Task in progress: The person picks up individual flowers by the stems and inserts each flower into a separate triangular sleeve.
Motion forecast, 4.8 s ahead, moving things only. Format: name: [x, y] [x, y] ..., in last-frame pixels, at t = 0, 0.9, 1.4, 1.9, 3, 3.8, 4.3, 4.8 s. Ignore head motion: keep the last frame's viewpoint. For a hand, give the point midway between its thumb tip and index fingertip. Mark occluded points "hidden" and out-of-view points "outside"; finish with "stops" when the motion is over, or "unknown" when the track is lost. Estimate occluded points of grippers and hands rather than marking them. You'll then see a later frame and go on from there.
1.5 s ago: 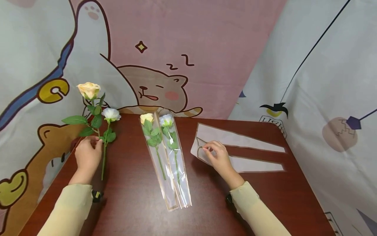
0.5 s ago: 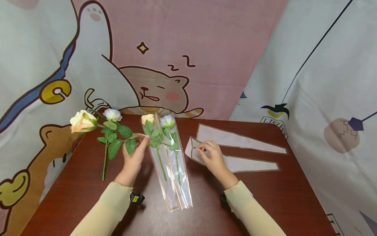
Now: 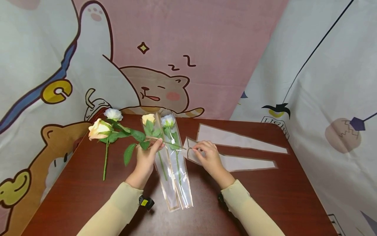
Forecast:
yellow rose: [127, 134] [150, 131] [151, 134] [154, 135] [159, 139] [160, 137] [163, 138] [164, 143]
clear triangular flower sleeve: [228, 162] [221, 164] [223, 167] [223, 166] [222, 164] [221, 163] [221, 166] [222, 163]
left hand: [160, 141] [177, 147] [180, 147] [179, 144] [179, 144] [173, 144] [174, 147] [173, 147]
right hand: [195, 150] [187, 151] [187, 150] [188, 149] stops

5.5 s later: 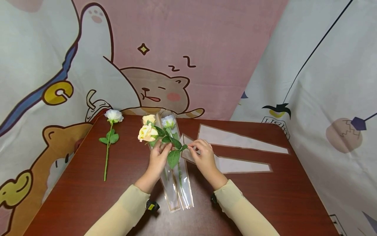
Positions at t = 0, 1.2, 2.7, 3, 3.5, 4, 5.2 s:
yellow rose: [168, 140] [168, 139] [175, 142] [177, 142] [177, 142] [178, 142] [184, 146]
left hand: [172, 143] [171, 144] [172, 144] [175, 145] [174, 143] [173, 142] [160, 140]

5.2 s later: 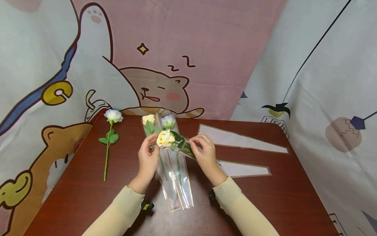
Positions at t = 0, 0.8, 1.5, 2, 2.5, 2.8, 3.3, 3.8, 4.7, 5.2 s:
yellow rose: [183, 146] [186, 148] [187, 150] [192, 150] [192, 150] [192, 150] [191, 151] [190, 149] [187, 143] [183, 138]
clear triangular flower sleeve: [222, 167] [221, 165] [221, 163] [219, 162] [219, 162] [218, 161] [218, 161] [216, 160] [204, 158] [199, 156]
left hand: [160, 140] [167, 143] [170, 145] [176, 145] [174, 146] [170, 146] [171, 146] [174, 150] [162, 140] [162, 133]
right hand: [192, 141] [189, 142] [189, 141] [187, 141] [187, 141] [187, 140] [185, 140] [183, 141] [206, 143] [203, 146]

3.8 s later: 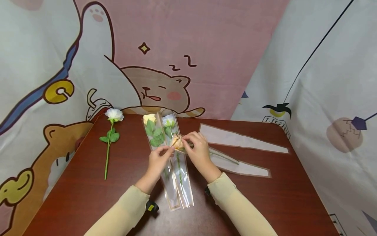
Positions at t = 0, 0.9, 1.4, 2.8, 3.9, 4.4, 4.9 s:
yellow rose: [191, 149] [187, 143] [184, 137] [189, 135] stops
clear triangular flower sleeve: [217, 159] [204, 157] [200, 155] [192, 163] stops
left hand: [175, 149] [163, 139] [163, 133] [184, 144] [181, 148] stops
right hand: [184, 140] [206, 143] [204, 146] [199, 145] [196, 148] stops

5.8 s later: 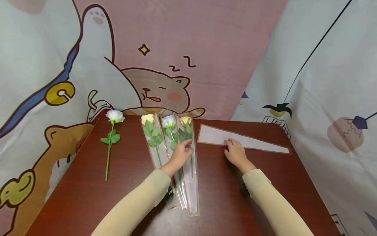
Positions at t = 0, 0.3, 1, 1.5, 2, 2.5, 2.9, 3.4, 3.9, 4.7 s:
clear triangular flower sleeve: [239, 141] [239, 140] [240, 142] [244, 154] [244, 155] [245, 157] [243, 160] [241, 164] [236, 162] [233, 163]
left hand: [194, 144] [202, 140] [201, 140] [201, 146] [200, 147] [201, 147] [205, 149] [201, 150] [193, 152] [190, 152]
right hand: [227, 145] [223, 142] [211, 141] [212, 154] [209, 154] [210, 153] [209, 150] [206, 150] stops

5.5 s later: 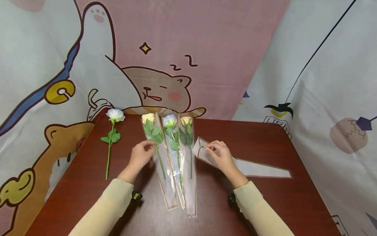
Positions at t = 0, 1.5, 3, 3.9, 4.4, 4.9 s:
white rose: [112, 136] [116, 122] [155, 133] [159, 134] [162, 131] [163, 136]
clear triangular flower sleeve: [239, 167] [242, 169] [227, 168] stops
left hand: [156, 146] [123, 138] [177, 142] [177, 137] [175, 137] [177, 142]
right hand: [208, 149] [210, 150] [192, 148] stops

